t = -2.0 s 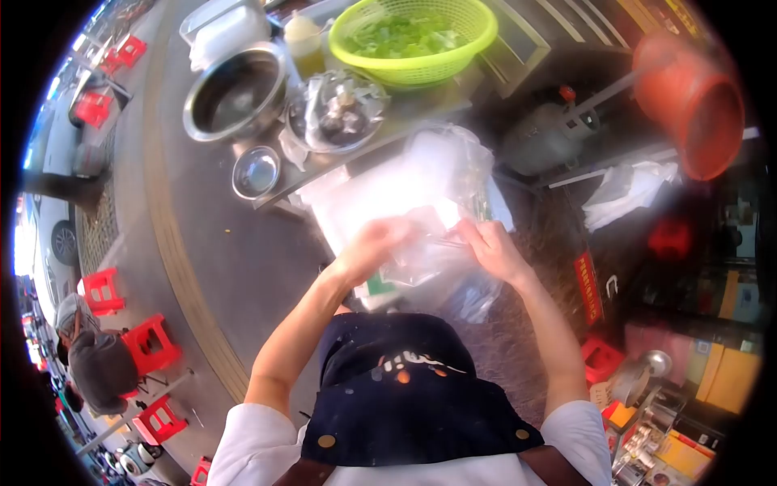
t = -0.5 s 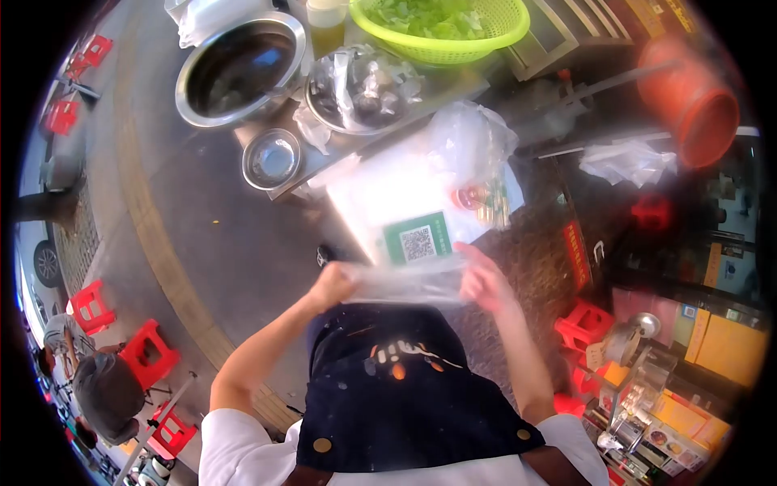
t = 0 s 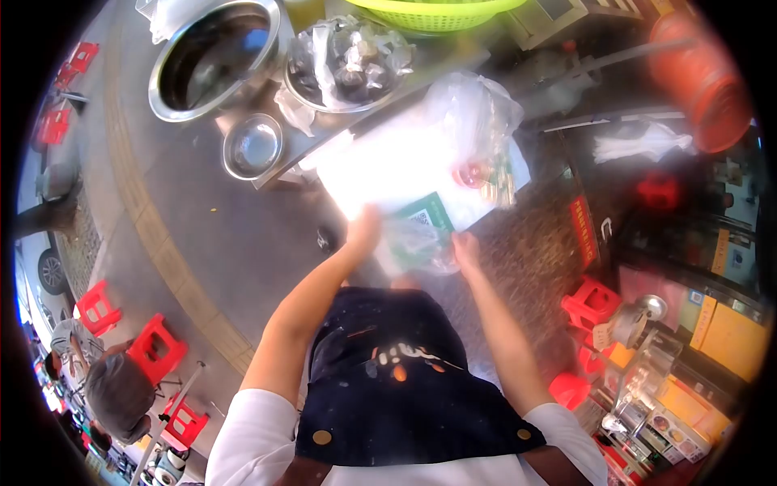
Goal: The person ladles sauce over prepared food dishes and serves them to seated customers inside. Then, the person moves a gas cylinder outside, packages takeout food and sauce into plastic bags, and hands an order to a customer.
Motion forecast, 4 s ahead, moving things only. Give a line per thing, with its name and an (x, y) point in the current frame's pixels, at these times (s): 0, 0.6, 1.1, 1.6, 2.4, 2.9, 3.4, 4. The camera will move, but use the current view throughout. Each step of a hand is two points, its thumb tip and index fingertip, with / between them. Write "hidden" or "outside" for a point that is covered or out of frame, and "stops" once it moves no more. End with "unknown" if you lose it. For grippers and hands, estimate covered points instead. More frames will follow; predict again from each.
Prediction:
clear plastic bag: (413, 245) (409, 255) (370, 200) (328, 189) (330, 193) (344, 175) stops
small dark sauce packets: hidden hidden hidden (290, 60) (357, 171) (415, 186) (408, 179) (395, 182)
crumpled white plastic bag: (324, 63) (324, 63) (324, 63) (324, 63) (324, 63) (324, 63) (324, 63) (308, 66)
left hand: (374, 223)/(373, 214) (365, 232)/(366, 232) (347, 233)/(354, 225) (361, 231)/(348, 203) (346, 213)/(336, 171) (351, 209)/(338, 159) (345, 216)/(351, 163) (317, 87)/(300, 62)
right hand: (452, 234)/(455, 239) (454, 254)/(459, 249) (445, 214)/(440, 199) (300, 77)/(289, 63) (372, 159)/(375, 157) (423, 204)/(408, 188) (415, 172)/(413, 157) (360, 108)/(353, 95)

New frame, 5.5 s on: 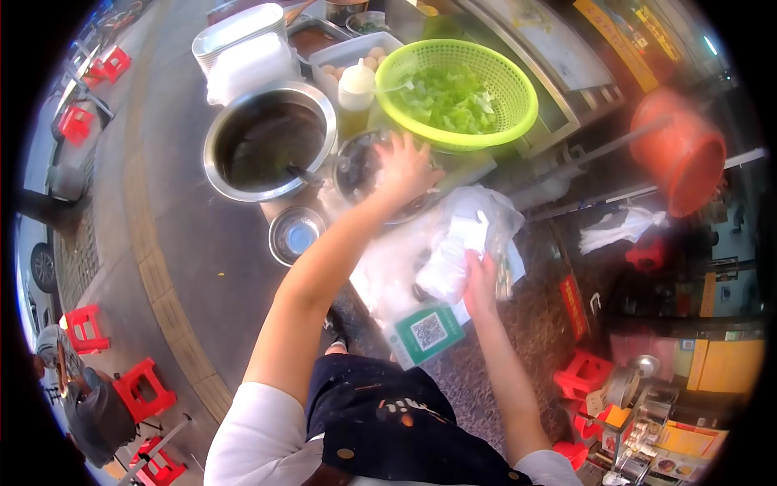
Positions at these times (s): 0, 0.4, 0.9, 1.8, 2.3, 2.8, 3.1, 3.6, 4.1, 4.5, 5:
crumpled white plastic bag: (452, 258) (444, 222) (419, 219) (403, 228) (393, 233) (386, 233) (377, 227) (373, 222) (379, 221) (398, 216) (380, 144)
left hand: (439, 173)/(422, 145) (405, 171)/(364, 151) (420, 182)/(399, 155) (439, 168)/(412, 150) (423, 187)/(415, 175) (419, 174)/(405, 160) (398, 171)/(406, 158) (410, 172)/(418, 158) (422, 184)/(414, 161) (405, 173)/(413, 154) (384, 180)/(400, 170)
right hand: (471, 252)/(467, 246) (453, 215)/(447, 209) (426, 211)/(424, 206) (417, 215)/(416, 216) (401, 232)/(397, 229) (396, 225)/(397, 224) (390, 217)/(392, 221) (387, 214)/(390, 219) (388, 213)/(388, 216) (421, 217)/(421, 218) (407, 155)/(404, 150)

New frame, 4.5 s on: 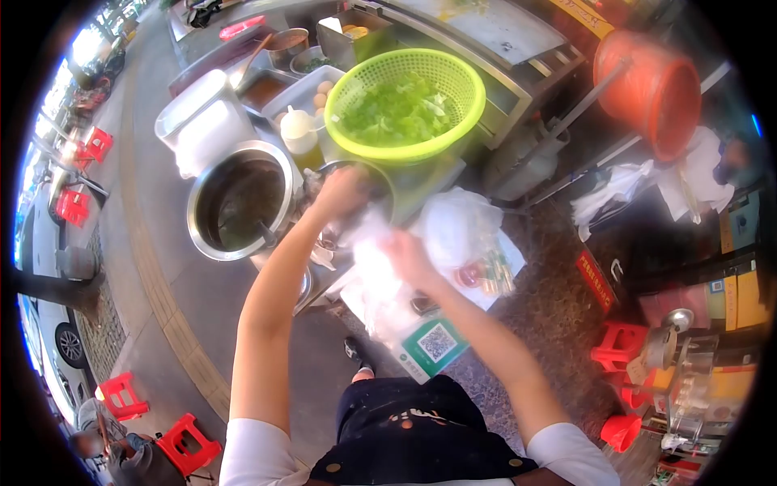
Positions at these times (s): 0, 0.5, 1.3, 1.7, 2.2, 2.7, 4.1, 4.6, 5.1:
clear plastic bag: (386, 310) (386, 310) (386, 310) (386, 310) (386, 310) (386, 310) (386, 310) (384, 290) (380, 289)
crumpled white plastic bag: (371, 241) (337, 177) hidden hidden hidden hidden hidden hidden hidden
wrapped disposable chopsticks: hidden hidden hidden hidden hidden (494, 265) (486, 315) (405, 334) (397, 303)
left hand: (364, 199)/(368, 179) (344, 212)/(357, 198) (363, 260)/(364, 248) (371, 326)/(371, 299) (396, 332)/(392, 310) (445, 365)/(446, 348) (495, 323)/(493, 324) (379, 322)/(380, 306) (366, 329)/(356, 308)
right hand: (383, 238)/(386, 239) (362, 181)/(358, 178) (460, 221)/(460, 214) (502, 294)/(502, 294) (507, 280)/(515, 275) (505, 273)/(510, 269) (497, 338)/(488, 344) (426, 344)/(421, 351) (372, 286)/(366, 293)

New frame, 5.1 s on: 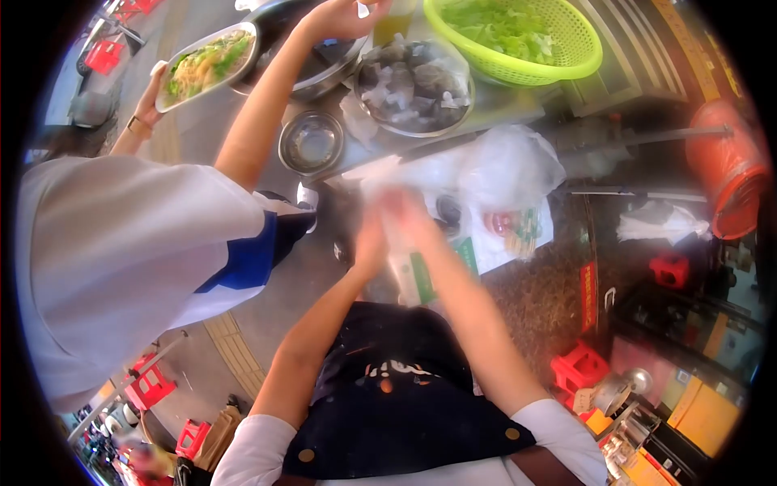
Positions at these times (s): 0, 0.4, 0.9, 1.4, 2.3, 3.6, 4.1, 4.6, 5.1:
clear plastic bag: (407, 194) (407, 197) (418, 216) (418, 216) (418, 216) (418, 216) (418, 216) hidden hidden
wrapped disposable chopsticks: (417, 217) (421, 190) (421, 190) (421, 190) hidden hidden hidden hidden hidden
left hand: (378, 230)/(377, 203) (379, 214)/(382, 194) (394, 225)/(395, 206) (401, 329)/(396, 320) outside outside unknown
right hand: (400, 187)/(390, 193) (436, 232)/(441, 217) (451, 242)/(452, 229) (456, 307)/(452, 298) (371, 428)/(359, 427) (286, 398)/(280, 390) (213, 336)/(211, 328) (126, 265)/(127, 257) (104, 90)/(109, 84)

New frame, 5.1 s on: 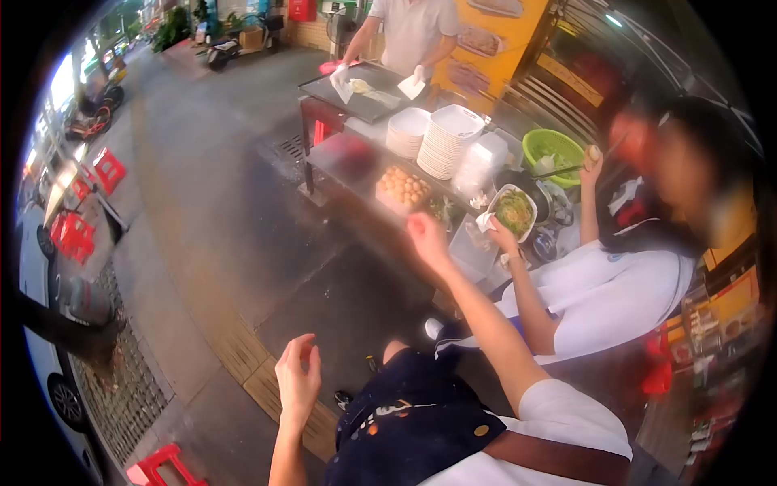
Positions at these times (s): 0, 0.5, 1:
left hand: (316, 349)/(313, 338) (436, 177)/(438, 168) (479, 160)/(478, 155)
right hand: (412, 224)/(413, 219) (495, 128)/(501, 138) (496, 133)/(501, 141)

